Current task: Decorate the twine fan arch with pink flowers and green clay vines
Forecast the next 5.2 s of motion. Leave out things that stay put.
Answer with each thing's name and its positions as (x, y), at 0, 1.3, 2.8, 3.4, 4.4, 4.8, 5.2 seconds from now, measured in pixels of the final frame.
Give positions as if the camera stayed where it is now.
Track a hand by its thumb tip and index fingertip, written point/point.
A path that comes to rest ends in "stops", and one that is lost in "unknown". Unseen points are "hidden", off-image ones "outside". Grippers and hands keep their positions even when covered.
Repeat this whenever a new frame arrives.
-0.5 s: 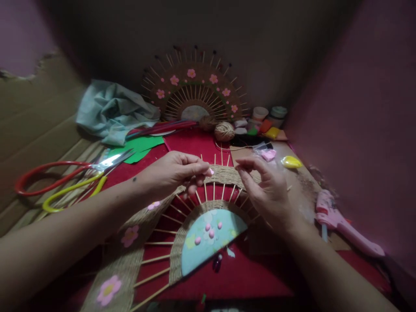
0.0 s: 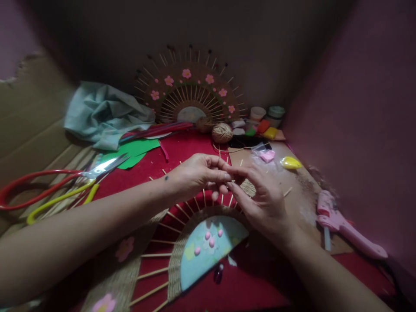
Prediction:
pink clay petal: (229, 184) (248, 166) (227, 174) (224, 177) stops
left hand: (234, 177)/(232, 174) (231, 169)/(233, 160) (230, 170)/(236, 163) (231, 170)/(238, 162) (229, 169)/(236, 161) (228, 171)/(238, 162) (230, 173)/(240, 168)
right hand: (232, 183)/(226, 173) (245, 164)/(247, 163) (230, 177)/(225, 177) (228, 179)/(220, 179) (227, 184)/(222, 175) (230, 225)/(223, 224) (224, 226)/(217, 230)

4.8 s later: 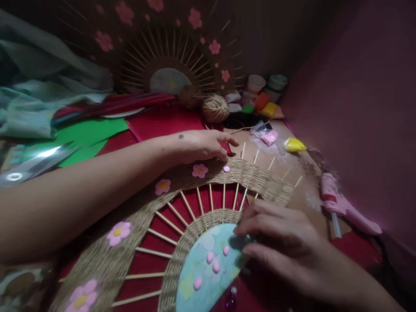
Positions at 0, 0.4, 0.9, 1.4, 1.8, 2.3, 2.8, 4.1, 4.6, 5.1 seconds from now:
pink clay petal: (226, 250) (226, 246) (232, 170) (231, 172) stops
pink clay petal: (216, 266) (216, 266) (216, 266) (216, 266) (216, 266) (216, 266) (216, 266) (234, 237) (237, 164) (233, 167)
left hand: (229, 162)/(238, 149) (233, 164)/(241, 155) (231, 162)/(236, 157) (230, 163)/(235, 155) (232, 164)/(233, 152) (233, 164)/(234, 146) stops
right hand: (246, 241)/(236, 241) (237, 243)/(227, 247) (235, 170)/(231, 172) (233, 173)/(226, 176) (237, 173)/(227, 172) (236, 185)/(227, 172) (241, 185)/(230, 173) (243, 232)/(239, 240) (240, 165)/(236, 169) (237, 171)/(230, 171)

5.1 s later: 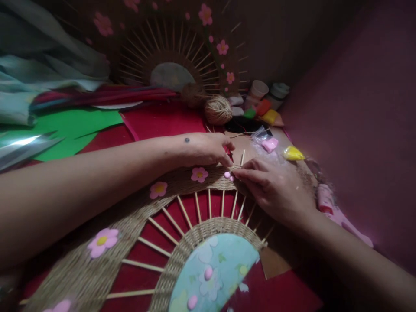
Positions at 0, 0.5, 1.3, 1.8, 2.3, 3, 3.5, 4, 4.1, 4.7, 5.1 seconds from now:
pink clay petal: (209, 273) (209, 273) (209, 273) (205, 274) (237, 166) (232, 169) (232, 168) stops
pink clay petal: (192, 302) (192, 302) (192, 302) (192, 302) (192, 302) (192, 302) (192, 302) (191, 305) (200, 270) (231, 163) (226, 165)
right hand: (239, 177)/(231, 176) (242, 181)/(232, 176) (249, 198)/(234, 192) (209, 295)/(203, 290) (241, 168)/(240, 171) (237, 173)/(229, 172) (238, 175)/(228, 171) (203, 294)/(200, 294) outside (234, 163)/(232, 165) (232, 167)/(224, 168)

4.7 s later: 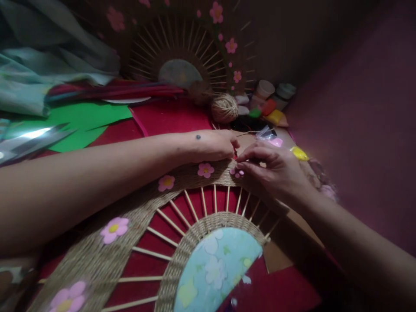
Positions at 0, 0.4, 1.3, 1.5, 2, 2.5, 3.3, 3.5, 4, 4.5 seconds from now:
woven twine fan with blue center: (198, 223) (199, 223) (198, 220) (198, 220) (198, 221) (200, 221) (211, 214) stops
left hand: (234, 158)/(238, 152) (234, 157)/(241, 155) (234, 156)/(237, 158) (238, 152)/(239, 156) (237, 151)/(240, 155) (230, 164)/(248, 159) (222, 170)/(244, 164) (225, 166)/(245, 160) (230, 171)/(246, 165) (228, 167)/(247, 160)
right hand: (240, 161)/(238, 162) (237, 164)/(229, 165) (257, 142)/(262, 135) (258, 131)/(257, 131) (254, 150)/(234, 152) (251, 152)/(231, 152) (252, 152)/(233, 153) stops

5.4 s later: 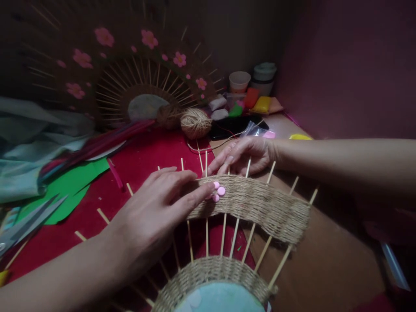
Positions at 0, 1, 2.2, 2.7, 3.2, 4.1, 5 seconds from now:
left hand: (193, 205)/(215, 185) (186, 215)/(217, 197) (205, 214)/(225, 190) (205, 223)/(227, 197) (212, 217)/(225, 187) (251, 293)/(235, 200) (227, 278)/(230, 211)

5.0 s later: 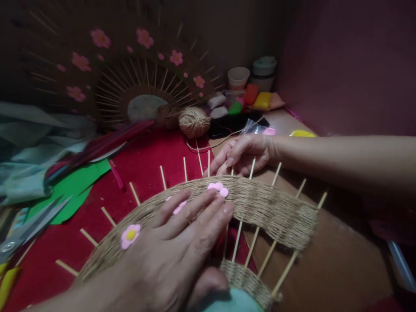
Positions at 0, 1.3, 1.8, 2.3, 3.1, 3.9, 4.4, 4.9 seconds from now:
woven twine fan with blue center: (182, 276) (158, 282) stops
plastic bag of yellow clay: (302, 133) (318, 143) (289, 152) (290, 205) hidden hidden hidden hidden
right hand: (233, 166)/(211, 175) (261, 94)/(261, 87) (292, 145)/(284, 148) unknown

